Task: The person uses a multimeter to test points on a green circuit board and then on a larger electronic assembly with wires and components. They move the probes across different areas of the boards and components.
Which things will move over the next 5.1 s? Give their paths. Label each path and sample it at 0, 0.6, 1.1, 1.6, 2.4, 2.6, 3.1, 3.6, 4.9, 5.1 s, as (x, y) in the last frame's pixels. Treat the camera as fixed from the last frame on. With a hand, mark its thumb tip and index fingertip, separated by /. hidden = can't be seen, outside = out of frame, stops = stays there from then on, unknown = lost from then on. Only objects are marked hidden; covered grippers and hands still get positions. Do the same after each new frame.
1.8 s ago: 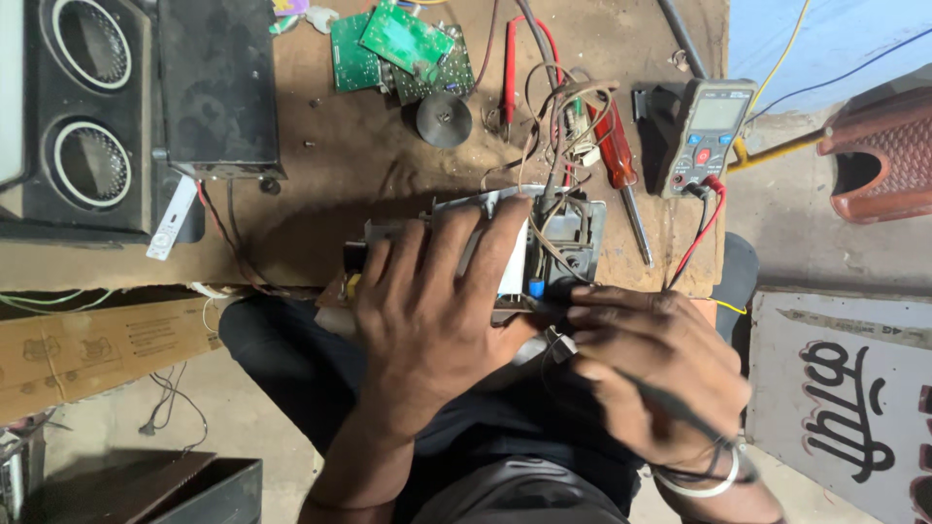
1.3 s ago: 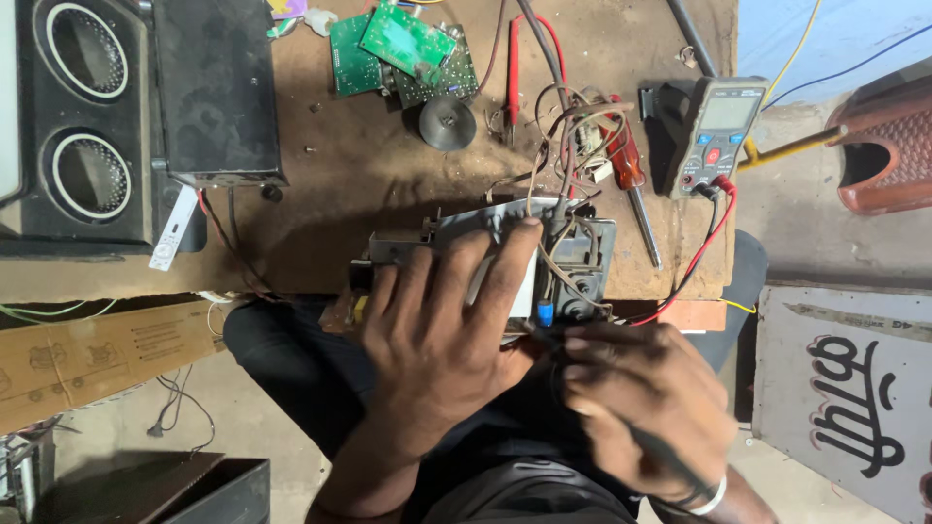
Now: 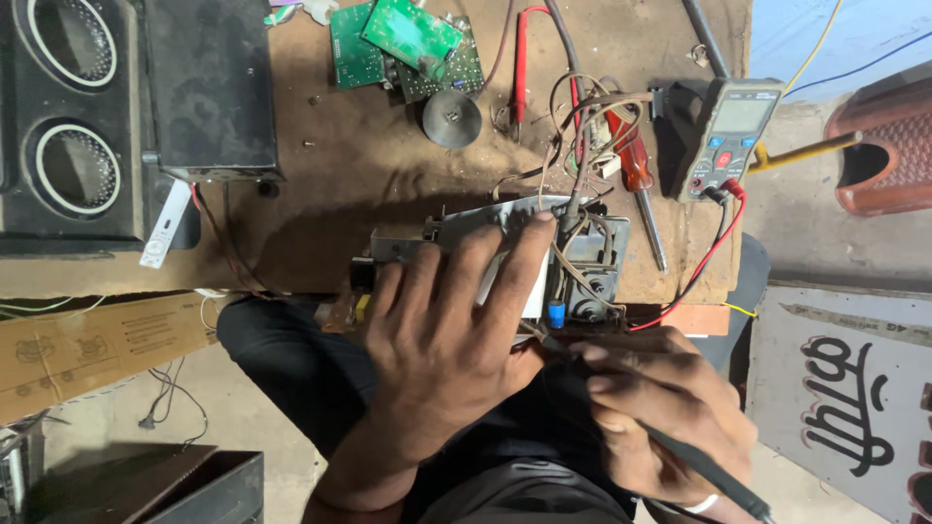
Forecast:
black multimeter probe: (663, 437) (708, 427) (790, 356) (777, 333) (635, 295) (637, 266) (657, 249) (652, 263) (636, 296) (623, 296)
large brown circuit board: (488, 277) (485, 275) (479, 277) (476, 281) (487, 188) (487, 178) (494, 164) stops
tangled bundle of wires: (585, 134) (587, 135) (587, 137) (581, 143) (567, 200) (558, 188) (570, 197) (582, 159) (556, 172) (556, 171)
left hand: (514, 312)/(541, 209) (593, 317)/(537, 217) (591, 323)/(537, 225) (584, 327)/(533, 233) (523, 262)/(517, 226) (523, 255)/(510, 209) (542, 256)/(514, 213) (595, 172)/(585, 138) (554, 161)/(571, 158) (555, 159)/(569, 161)
right hand: (596, 402)/(605, 376) (676, 411)/(669, 392) (778, 369)/(755, 341) (759, 342)/(734, 314) (594, 276)/(602, 266) (576, 252)/(601, 243) (615, 245)/(616, 235) (610, 257)/(606, 245) (586, 269)/(594, 260) (577, 272)/(588, 258)

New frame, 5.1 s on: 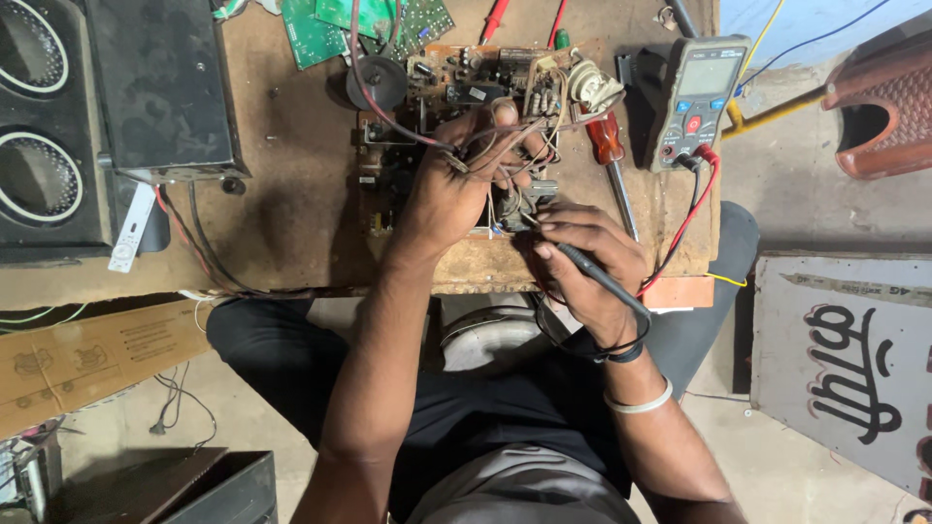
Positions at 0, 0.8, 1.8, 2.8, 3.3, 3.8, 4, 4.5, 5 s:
black multimeter probe: (587, 266) (616, 253) (612, 222) (613, 167) (614, 187) (601, 247) (631, 265) (521, 239) (603, 257)
tangled bundle of wires: (510, 141) (510, 142) (506, 140) (515, 141) (513, 142) (503, 137) (498, 139) (447, 148) (491, 148)
left hand: (505, 128)/(524, 130) (505, 131)/(521, 127) (505, 131)/(520, 121) (512, 128)/(527, 123) (511, 126)/(527, 120) (507, 131)/(517, 116) (503, 126)/(515, 128) (452, 131)/(469, 137) (485, 140)/(497, 143)
right hand: (539, 245)/(550, 229) (567, 226)/(577, 218) (558, 215)/(559, 207) (553, 188)/(560, 189) (557, 191)/(563, 195) (555, 228)/(558, 226) (593, 230)/(592, 220) (499, 250)/(506, 239) (565, 218)/(593, 216)

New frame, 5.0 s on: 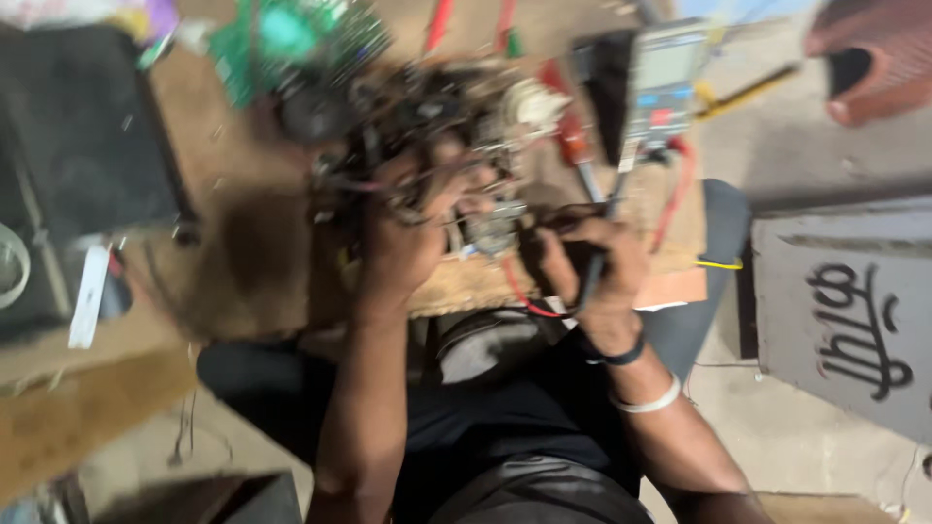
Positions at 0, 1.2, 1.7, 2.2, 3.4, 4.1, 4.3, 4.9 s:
black multimeter probe: (591, 274) (609, 193) (540, 236) (519, 246) (538, 243) (613, 245) (621, 239) (573, 287)
large brown circuit board: (422, 163) (422, 163) (422, 163) (422, 163) (422, 163) (422, 188) (419, 185) (416, 175)
tangled bundle of wires: (459, 172) (475, 133) (397, 166) (387, 123) (439, 187) (485, 202) stops
left hand: (451, 165)/(465, 165) (472, 112)/(488, 119) (429, 182)/(415, 152) (420, 178)/(397, 113) (481, 252)/(457, 213) (506, 251)/(468, 204) (504, 251)/(467, 199) (500, 244)/(464, 189)
right hand: (547, 235)/(575, 232) (604, 203)/(603, 154) (499, 244)/(520, 187) (480, 262)/(504, 204) (511, 231)/(516, 188) (562, 230)/(555, 219) (568, 221)/(556, 214) (525, 254)/(531, 232)

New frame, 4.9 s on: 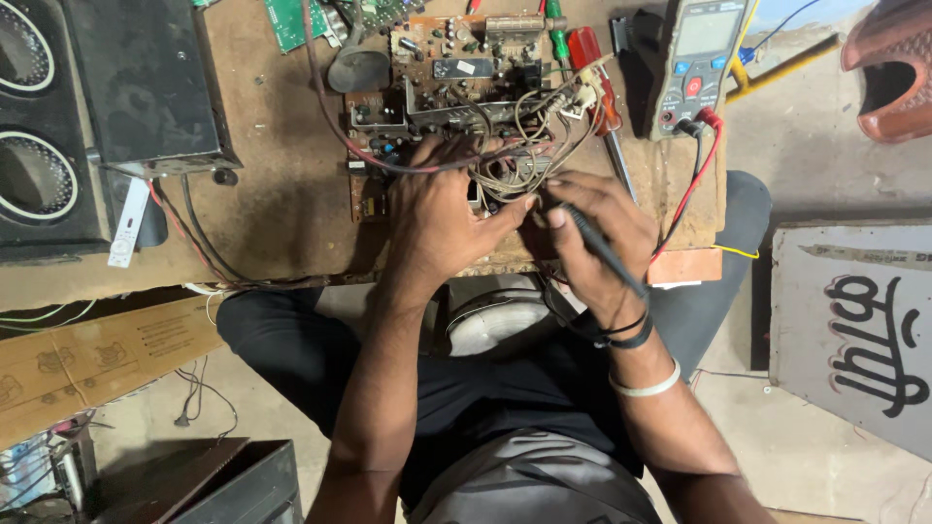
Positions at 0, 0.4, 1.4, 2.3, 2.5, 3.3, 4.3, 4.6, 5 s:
black multimeter probe: (597, 243) (590, 244) (614, 210) (621, 233) (607, 232) (538, 208) (565, 219) (565, 218) (566, 211)
large brown circuit board: (451, 122) (448, 118) (445, 100) (448, 114) (454, 112) (421, 116) (427, 106) stops
tangled bundle of wires: (517, 153) (514, 152) (514, 144) (514, 151) (518, 153) (448, 150) (458, 140) stops
left hand: (526, 202)/(495, 144) (525, 205)/(493, 141) (527, 165)/(491, 129) (525, 167)/(500, 142) (521, 164)/(506, 146) (463, 163)/(451, 147) stops
right hand: (552, 207)/(560, 187) (540, 199)/(554, 183) (550, 168)/(572, 175) (586, 184)/(592, 166) (565, 190)/(581, 173) (504, 171)/(541, 147) (532, 179)/(548, 172) (529, 182)/(552, 168) (535, 177)/(553, 161)

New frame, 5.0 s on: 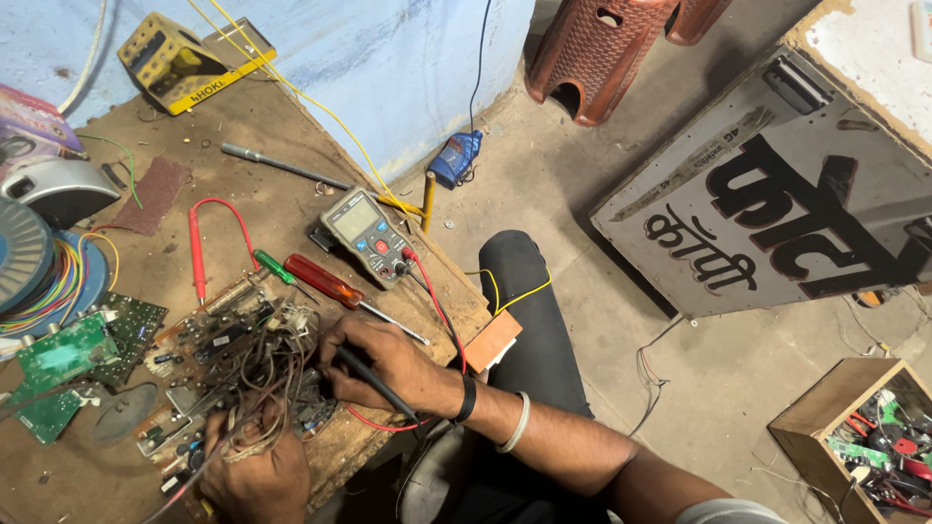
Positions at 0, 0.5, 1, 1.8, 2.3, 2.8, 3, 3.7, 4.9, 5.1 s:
black multimeter probe: (373, 381) (377, 385) (374, 397) (387, 400) (383, 396) stops
left hand: (278, 400)/(266, 392) (277, 398)/(269, 395) (277, 399)/(272, 397) (286, 403)/(274, 403) (283, 403)/(271, 411) (279, 398)/(272, 405) (281, 400)/(271, 407) (282, 400)/(273, 409) stops

